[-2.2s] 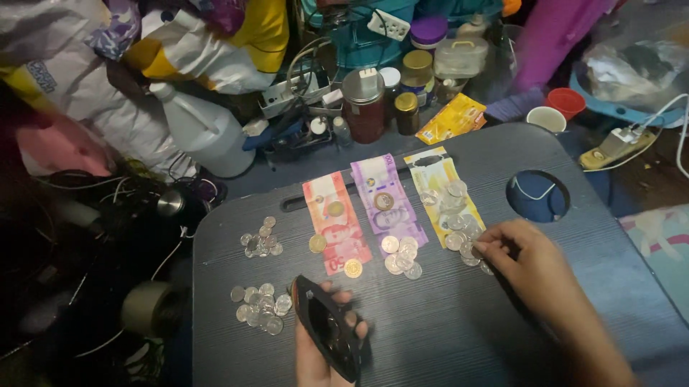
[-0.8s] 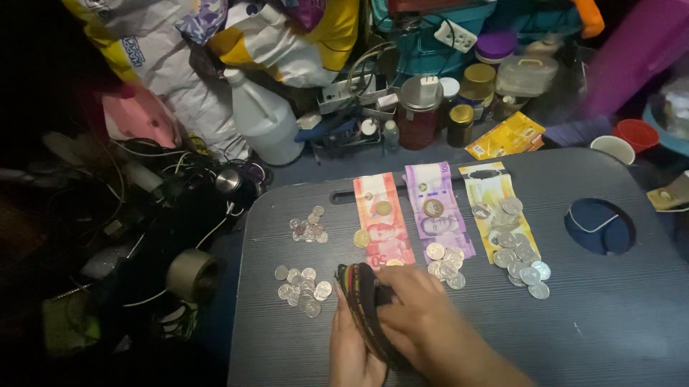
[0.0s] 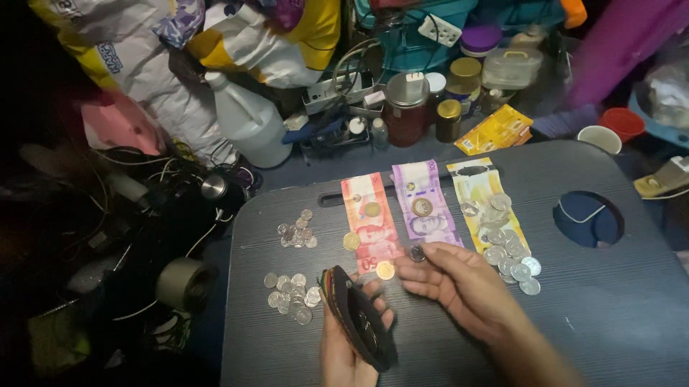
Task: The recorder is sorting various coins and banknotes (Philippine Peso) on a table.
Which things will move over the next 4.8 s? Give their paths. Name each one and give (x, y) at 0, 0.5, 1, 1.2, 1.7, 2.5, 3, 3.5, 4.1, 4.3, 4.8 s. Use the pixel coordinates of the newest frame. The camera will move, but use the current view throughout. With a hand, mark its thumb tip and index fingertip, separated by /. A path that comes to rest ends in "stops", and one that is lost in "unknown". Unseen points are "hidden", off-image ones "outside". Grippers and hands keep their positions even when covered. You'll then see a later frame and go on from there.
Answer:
black coin purse with striped trim: (357, 318) (353, 317) (368, 325) (369, 323) (347, 321) (349, 324) (347, 322) stops
small silver coin: (417, 254) (403, 257) (317, 228) (311, 224) (317, 227) stops
right hand: (432, 249)/(414, 252) (421, 254)/(402, 256) (319, 228)/(323, 221) (311, 224)/(320, 218) (346, 202)/(353, 194) (350, 247)/(355, 230) (350, 248)/(355, 227) (401, 211)/(406, 198) (378, 228)/(386, 220) (383, 278)/(386, 249) (386, 276)/(394, 256)

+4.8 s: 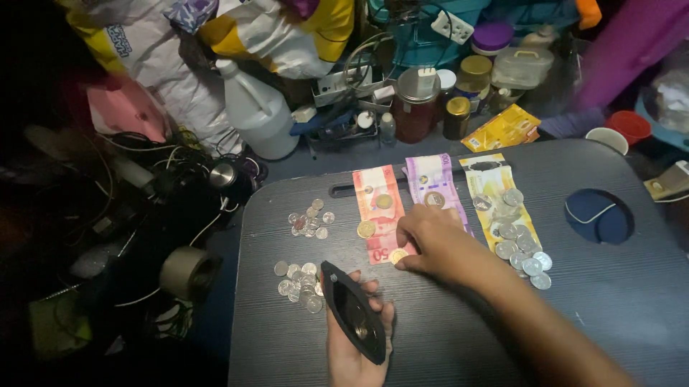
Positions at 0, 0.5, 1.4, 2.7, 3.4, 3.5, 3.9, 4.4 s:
gold coin: (398, 257) (399, 253) (384, 201) stops
right hand: (399, 269)/(407, 248) (400, 266)/(409, 244) (388, 205)/(399, 200) (385, 266)/(370, 232) (393, 276)/(379, 256) (389, 257)/(379, 236) (383, 238)/(377, 211) (387, 232)/(380, 204)

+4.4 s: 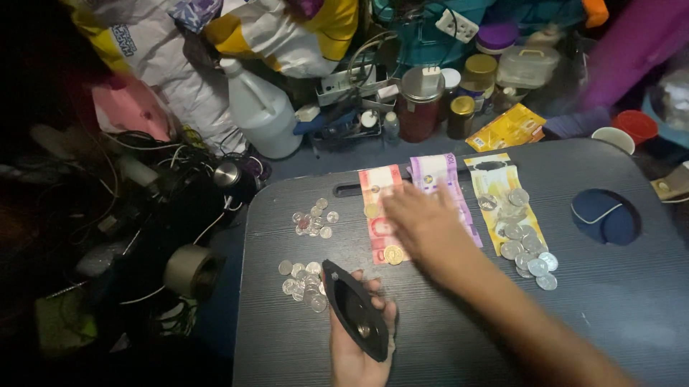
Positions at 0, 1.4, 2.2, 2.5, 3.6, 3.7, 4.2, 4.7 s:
large silver coin: hidden (408, 257) (422, 231) (442, 217) (555, 255) (550, 245) (539, 241) (528, 257)
left hand: (333, 296)/(358, 279) (334, 294)/(351, 279) (332, 295)/(351, 279) (333, 293)/(352, 281) (343, 289)/(363, 283) stops
right hand: (391, 233)/(383, 204) (417, 264)/(410, 262) (441, 224)/(424, 225) (462, 210)/(440, 209) (566, 258)/(566, 259) (561, 247)/(559, 250) (551, 238)/(548, 238) (537, 256)/(536, 254)

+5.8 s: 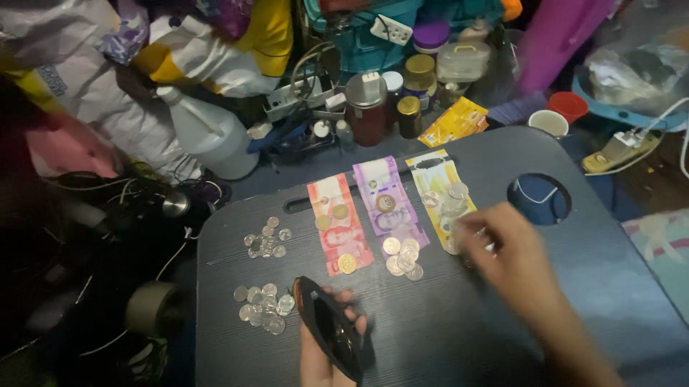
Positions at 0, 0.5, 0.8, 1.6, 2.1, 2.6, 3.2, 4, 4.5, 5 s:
black coin purse with striped trim: (328, 328) (319, 330) (315, 336) (316, 328) (327, 327) (322, 329) (322, 328) (332, 328) stops
large silver coin: hidden hidden hidden hidden (350, 268) (379, 239) (381, 224) (484, 209) (486, 235) (483, 238)
left hand: (303, 304)/(328, 292) (310, 304)/(334, 292) (319, 313)/(329, 300) (293, 306)/(323, 285) (294, 305)/(323, 291) (291, 304)/(320, 294) (285, 306)/(322, 290) (293, 305)/(331, 289) stops
right hand: (458, 240)/(463, 229) (335, 359)/(338, 333) (334, 357)/(322, 321) (325, 341)/(324, 319) (360, 269)/(352, 270) (396, 238)/(381, 228) (402, 235)/(390, 225) (484, 213)/(484, 209) (489, 233)/(490, 233) (484, 235)/(486, 236)

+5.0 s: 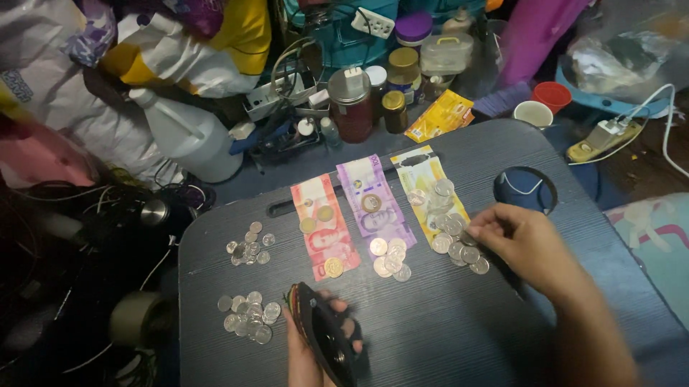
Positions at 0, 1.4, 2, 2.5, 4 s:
black coin purse with striped trim: (321, 334) (320, 335) (323, 337) (340, 345) (307, 329)
silver coin: hidden (446, 267) (444, 282) (257, 294) hidden
left hand: (281, 311)/(326, 295) (276, 311)/(321, 296) (277, 313)/(323, 295) (295, 315)/(346, 301) (272, 327)/(298, 300)
right hand: (470, 234)/(473, 234) (454, 265)/(454, 243) (439, 288)/(443, 270) (262, 297)/(264, 285) (334, 339)/(319, 325)

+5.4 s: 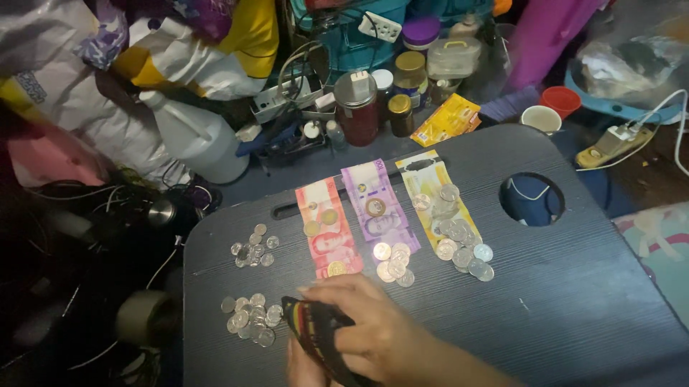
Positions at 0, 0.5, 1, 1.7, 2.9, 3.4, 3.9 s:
black coin purse with striped trim: (320, 339) (323, 340) (321, 338) (322, 329) (318, 335) (307, 354) (336, 332)
large silver coin: hidden (365, 272) (355, 262) (417, 211) hidden hidden hidden
left hand: (309, 317)/(324, 306) (326, 327)/(313, 306) (312, 327)/(312, 306) (281, 318)/(314, 299) unknown
right hand: (327, 356)/(317, 336) (372, 259)/(358, 261) (378, 248)/(356, 247) (418, 215)/(414, 212) (340, 341)/(333, 337) (329, 357)/(325, 354) (356, 345)/(345, 335)

